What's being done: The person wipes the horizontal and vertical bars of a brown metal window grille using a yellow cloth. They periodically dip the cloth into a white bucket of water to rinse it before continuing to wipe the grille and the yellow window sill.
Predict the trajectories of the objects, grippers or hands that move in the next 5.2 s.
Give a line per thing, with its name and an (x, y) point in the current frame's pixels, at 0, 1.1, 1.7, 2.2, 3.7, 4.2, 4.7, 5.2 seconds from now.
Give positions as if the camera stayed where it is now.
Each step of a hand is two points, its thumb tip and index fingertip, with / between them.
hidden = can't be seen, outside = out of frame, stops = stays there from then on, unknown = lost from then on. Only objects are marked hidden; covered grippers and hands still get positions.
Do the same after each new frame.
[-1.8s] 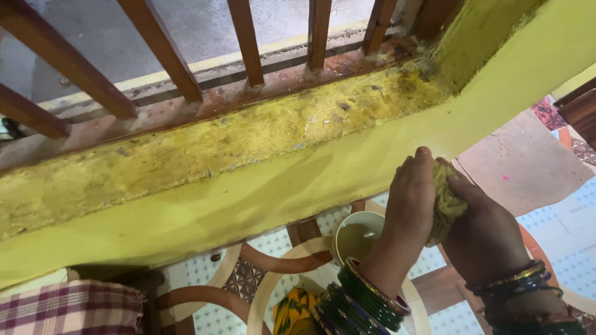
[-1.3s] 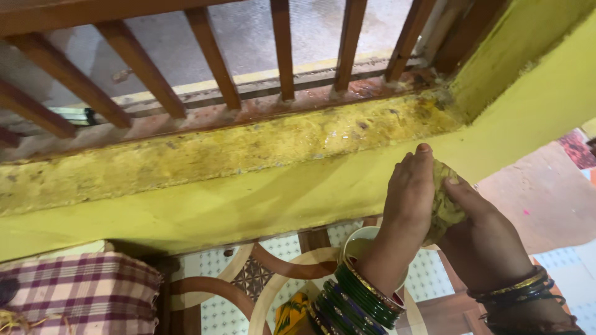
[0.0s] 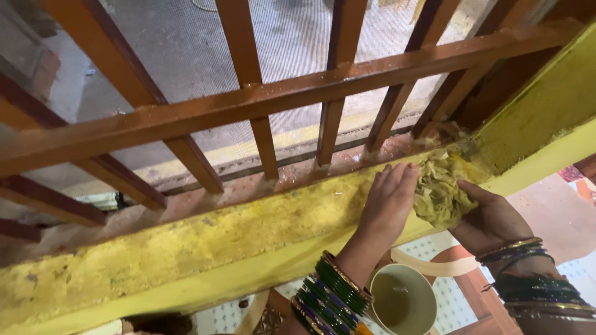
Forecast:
yellow cloth: (441, 191) (396, 149) (406, 143) (413, 140) (368, 161) (336, 153) (347, 159) (332, 172)
left hand: (415, 179)/(413, 164) (408, 173)/(389, 154) (415, 173)/(390, 146) (416, 175)/(388, 141) (335, 181)/(317, 155) (332, 185)/(314, 158) (326, 186)/(309, 161) (319, 188)/(301, 164)
right hand: (462, 178)/(444, 175) (395, 158)/(397, 135) (409, 150)/(404, 135) (414, 158)/(411, 135) (332, 160)/(332, 145) (333, 174)/(330, 152) (345, 176)/(341, 154) (334, 184)/(334, 159)

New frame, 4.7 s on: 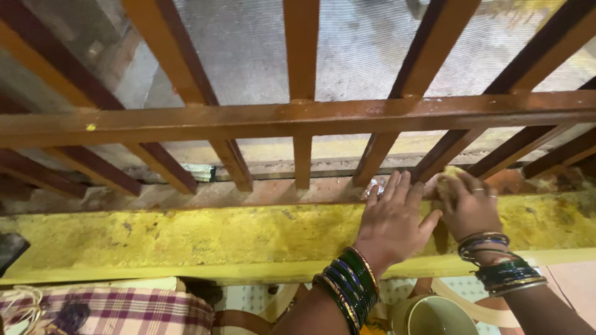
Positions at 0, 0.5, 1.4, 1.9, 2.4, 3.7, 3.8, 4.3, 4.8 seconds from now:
yellow cloth: (448, 182) (436, 196) (401, 176) (404, 177) (408, 178) (456, 176) (459, 176) stops
left hand: (439, 214)/(417, 180) (429, 215)/(405, 181) (405, 212)/(379, 178) (401, 210)/(376, 179) (408, 211)/(384, 178) (455, 220)/(425, 183) (457, 218)/(429, 184) (462, 216)/(436, 181) (457, 212)/(426, 178)
right hand: (441, 201)/(441, 176) (434, 210)/(442, 183) (402, 208)/(399, 176) (408, 205)/(405, 174) (411, 215)/(402, 189) (458, 195)/(455, 173) (448, 196)/(449, 173) (453, 200)/(451, 177) (462, 194)/(452, 178)

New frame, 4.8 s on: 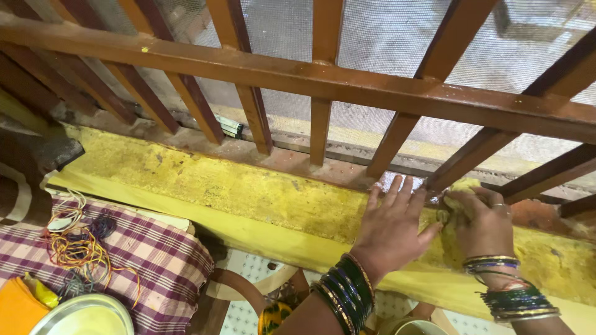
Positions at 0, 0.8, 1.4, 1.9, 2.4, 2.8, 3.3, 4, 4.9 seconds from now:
yellow cloth: (461, 195) (429, 183) (424, 190) (430, 184) (463, 143) (461, 155) (440, 181) (430, 175) (367, 178)
left hand: (440, 225)/(420, 184) (405, 208)/(399, 172) (388, 199)/(394, 166) (397, 198)/(401, 161) (423, 179)/(422, 136) (423, 181)/(422, 138) (418, 195)/(414, 152) (397, 193)/(392, 153) (341, 179)/(341, 145)
right hand: (459, 212)/(451, 193) (412, 187)/(431, 185) (411, 190)/(430, 187) (416, 181)/(448, 182) (448, 133)/(494, 137) (443, 151)/(483, 151) (425, 176)/(454, 181) (422, 173)/(454, 174) (363, 187)/(371, 162)

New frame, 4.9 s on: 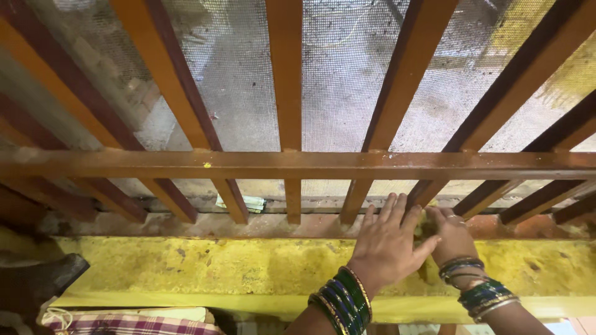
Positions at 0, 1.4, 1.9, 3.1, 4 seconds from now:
yellow cloth: (427, 223) (377, 211) (382, 210) (334, 210) (322, 223)
left hand: (436, 240)/(415, 203) (380, 250)/(360, 210) (381, 253)/(363, 214) (337, 253)/(319, 216) (315, 252)/(293, 220)
right hand: (427, 232)/(427, 207) (373, 243)/(370, 210) (382, 240)/(379, 213) (328, 239)/(325, 211) (333, 244)/(320, 220)

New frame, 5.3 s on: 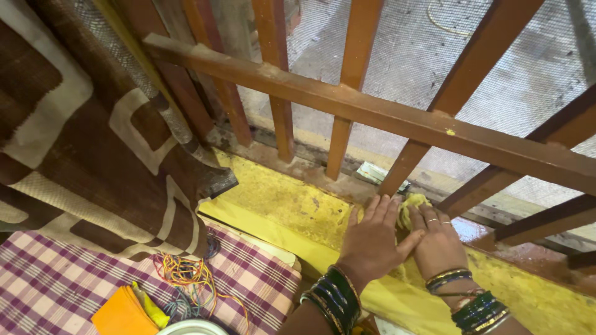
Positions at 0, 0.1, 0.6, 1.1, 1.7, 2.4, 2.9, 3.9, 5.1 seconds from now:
yellow cloth: (413, 209) (413, 210) (412, 220) (363, 199) (351, 191) (349, 192) (335, 195) (317, 190) (265, 179)
left hand: (420, 236)/(396, 196) (422, 237)/(396, 197) (400, 231)/(373, 196) (378, 230)/(350, 197) (364, 227)/(336, 194) (361, 227)/(332, 192) (350, 229)/(319, 197) (321, 228)/(289, 200) (290, 225)/(254, 204)
right hand: (417, 232)/(412, 206) (416, 232)/(413, 206) (429, 246)/(412, 217) (374, 227)/(360, 198) (359, 215)/(350, 187) (353, 230)/(344, 191) (352, 227)/(335, 199) (327, 220)/(313, 190) (275, 199)/(263, 181)

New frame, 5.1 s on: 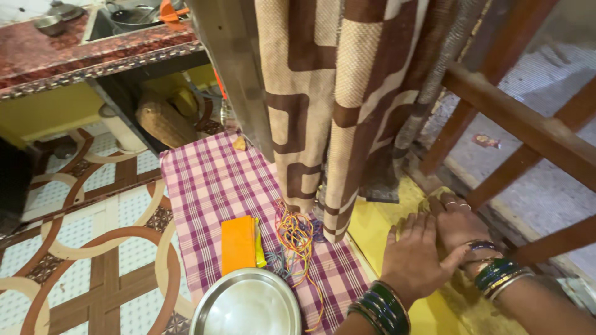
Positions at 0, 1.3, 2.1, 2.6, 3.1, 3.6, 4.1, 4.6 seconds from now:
yellow cloth: (437, 199) (419, 193) (461, 188) (513, 187) (515, 206) (512, 183) (499, 217) (533, 225)
left hand: (465, 251)/(425, 213) (453, 249)/(415, 213) (484, 244)/(438, 201) (497, 243)/(453, 202) (501, 243)/(457, 199) (498, 241)/(456, 201) (494, 251)/(453, 207) (531, 259)/(485, 207)
right hand: (435, 221)/(432, 199) (426, 210)/(417, 181) (474, 223)/(457, 182) (494, 212)/(478, 178) (487, 233)/(473, 199) (489, 213)/(478, 171) (460, 254)/(452, 219) (532, 257)/(507, 221)

